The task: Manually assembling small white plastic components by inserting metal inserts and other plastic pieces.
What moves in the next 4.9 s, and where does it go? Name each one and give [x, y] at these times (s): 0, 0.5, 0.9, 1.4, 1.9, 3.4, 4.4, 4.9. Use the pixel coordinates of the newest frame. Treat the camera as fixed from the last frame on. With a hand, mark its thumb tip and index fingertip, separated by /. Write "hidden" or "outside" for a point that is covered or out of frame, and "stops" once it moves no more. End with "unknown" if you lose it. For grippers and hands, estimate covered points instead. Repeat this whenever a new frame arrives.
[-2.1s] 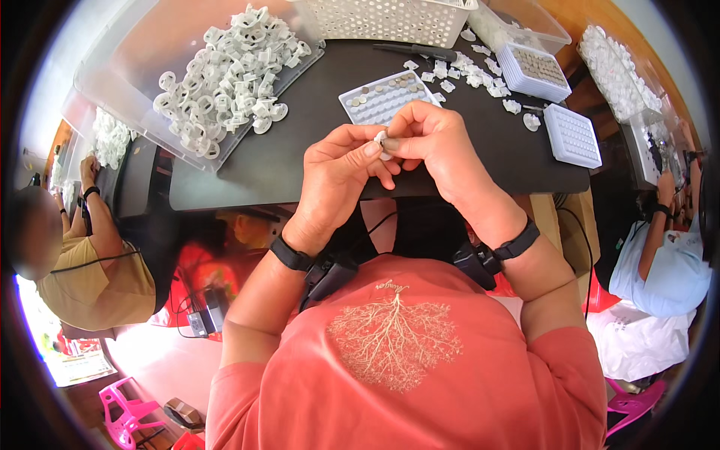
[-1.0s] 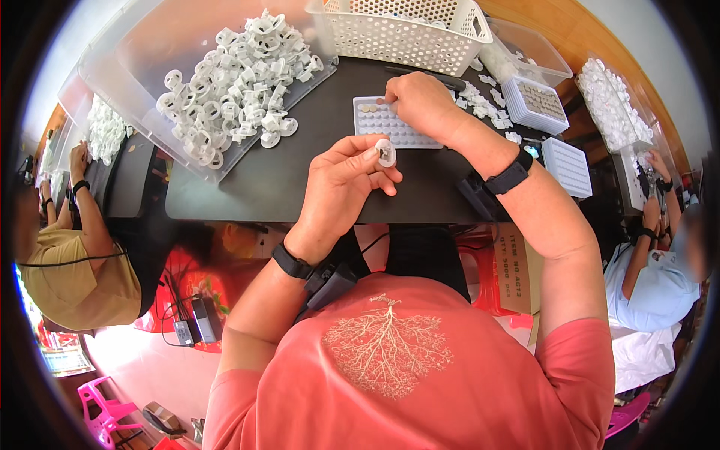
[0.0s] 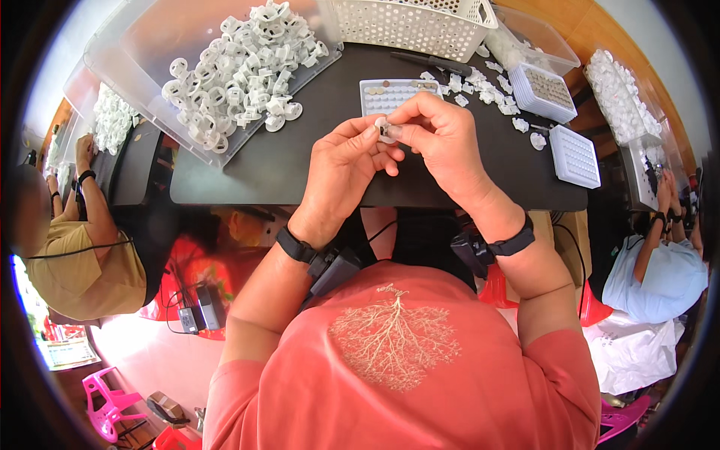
small white plastic cover: [461, 100] [461, 100] [461, 100] [461, 100] [461, 100] [461, 100] [461, 100] [462, 127]
right hand: [392, 131]/[395, 130] [389, 131]/[394, 131] [388, 130]/[392, 128] [392, 131]/[391, 123] [395, 129]/[391, 116] [384, 153]/[391, 152] [392, 153]/[391, 139] [468, 134]/[470, 132]

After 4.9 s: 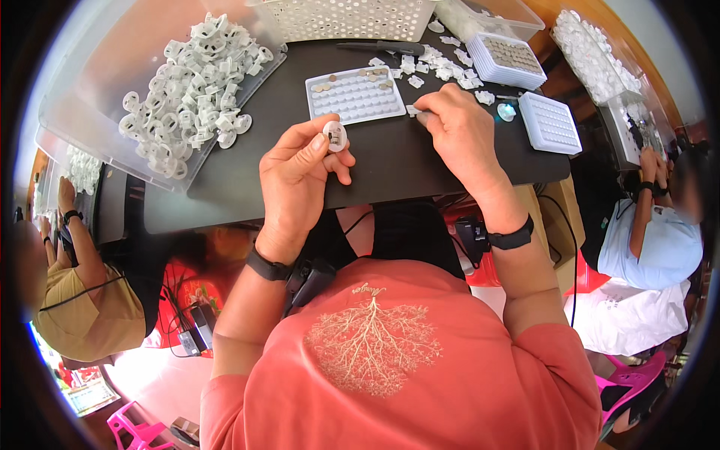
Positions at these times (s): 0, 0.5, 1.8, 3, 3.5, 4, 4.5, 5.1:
white round plastic housing: [334, 136] [333, 135] [327, 133] [324, 121] [325, 122] [325, 120] [335, 124] [335, 141]
small white plastic cover: [413, 110] [425, 135] [382, 145] [311, 205] [303, 205] [312, 196] [322, 198] [337, 140]
left hand: [318, 133]/[334, 117] [320, 134]/[334, 119] [315, 131]/[326, 115] [296, 117]/[326, 107] [304, 120]/[324, 110] [304, 116]/[322, 110] [314, 123]/[328, 114] [317, 138]/[336, 126]
right hand: [426, 116]/[428, 113] [427, 146]/[434, 141] [393, 147]/[393, 146] [318, 196]/[318, 190] [311, 197]/[309, 192] [319, 201]/[323, 192] [333, 190]/[329, 184] [337, 134]/[349, 140]

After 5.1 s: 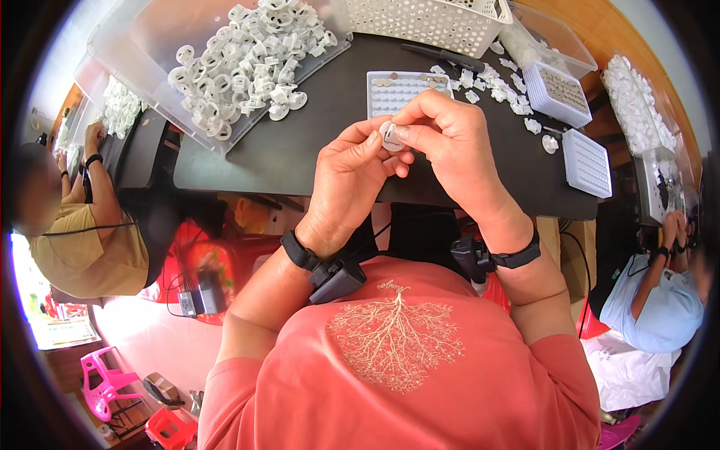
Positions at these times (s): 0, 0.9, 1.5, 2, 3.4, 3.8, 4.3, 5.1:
white round plastic housing: [391, 136] [394, 140] [400, 147] [400, 153] hidden hidden hidden hidden
small white plastic cover: [395, 135] [397, 139] [402, 147] [401, 153] hidden hidden hidden hidden
left hand: [374, 129]/[393, 122] [376, 131]/[397, 124] [384, 139]/[401, 131] [384, 143]/[402, 138] [299, 119]/[289, 100] [322, 116]/[310, 88] [343, 97]/[341, 84] [322, 95]/[321, 85]
right hand: [396, 129]/[405, 138] [404, 134]/[406, 142] [408, 140]/[413, 139] [407, 140]/[405, 131] [310, 97]/[308, 84] [327, 82]/[334, 81] [351, 86]/[353, 88] [328, 86]/[333, 86]

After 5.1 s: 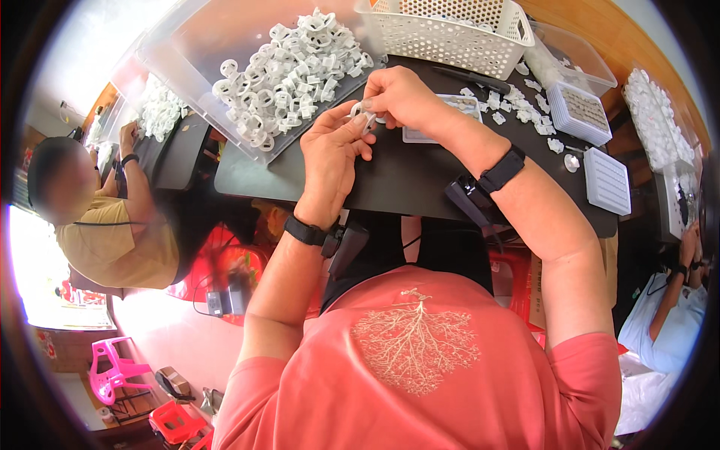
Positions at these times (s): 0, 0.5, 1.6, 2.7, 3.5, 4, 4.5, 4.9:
white round plastic housing: [363, 116] [380, 127] [432, 160] [408, 156] [408, 149] [421, 136] [420, 140] [420, 142]
small metal button cell: hidden hidden hidden [425, 111] hidden hidden [419, 135] [418, 139]
left hand: [361, 115]/[360, 106] [362, 119]/[379, 117] [423, 172]/[427, 149] [387, 148]/[413, 152] [391, 145]/[411, 145] [405, 131]/[423, 134] stops
right hand: [365, 106]/[370, 107] [382, 128]/[389, 119] [444, 154]/[444, 167] [434, 98]/[431, 96] [437, 100]/[432, 97] [439, 95]/[438, 93] [428, 143]/[435, 134] [434, 142]/[436, 139]

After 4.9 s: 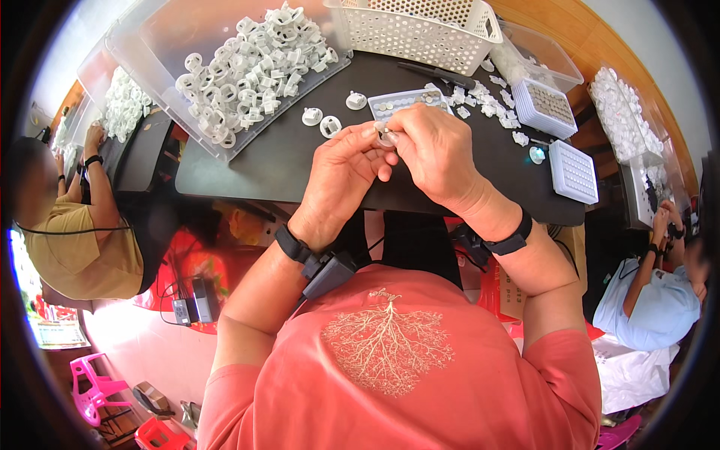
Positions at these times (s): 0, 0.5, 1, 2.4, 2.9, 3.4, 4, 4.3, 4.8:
small metal button cell: hidden hidden hidden [384, 102] [381, 105] [390, 105] [383, 136] stops
right hand: [399, 135]/[402, 131] [401, 143]/[402, 141] [400, 149]/[398, 146] [417, 109]/[412, 106] [396, 104]/[390, 102] [400, 103]/[397, 99] [396, 139]/[397, 138] [387, 139]/[391, 140] [389, 137]/[390, 136]

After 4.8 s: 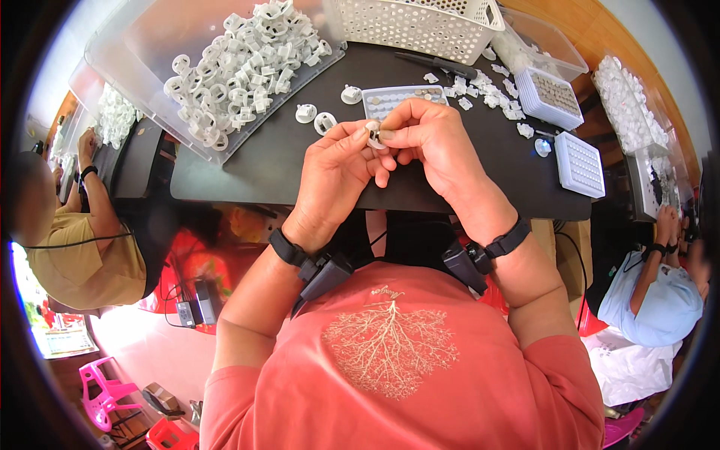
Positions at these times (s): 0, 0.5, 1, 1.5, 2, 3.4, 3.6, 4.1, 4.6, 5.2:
white round plastic housing: [376, 135] [376, 134] [376, 135] [381, 137] [393, 147] [392, 148] [385, 150] stops
small white plastic cover: [465, 103] [465, 103] [465, 103] [465, 103] [465, 103] [465, 103] [465, 103] [466, 103] [470, 128] [460, 197]
left hand: [359, 127]/[379, 126] [359, 126]/[381, 124] [359, 126]/[380, 120] [369, 134]/[387, 123] [397, 160]/[399, 134] [395, 160]/[397, 138] [385, 160]/[390, 139] [375, 149]/[387, 129] [371, 149]/[385, 133] [365, 146]/[381, 129]
right hand: [387, 133]/[388, 132] [388, 134]/[391, 133] [383, 129]/[388, 129] [391, 137]/[394, 135] [405, 149]/[409, 151] [403, 156]/[403, 155] [394, 162]/[396, 159] [482, 113]/[474, 107] [473, 136]/[474, 131] [456, 221]/[468, 204]

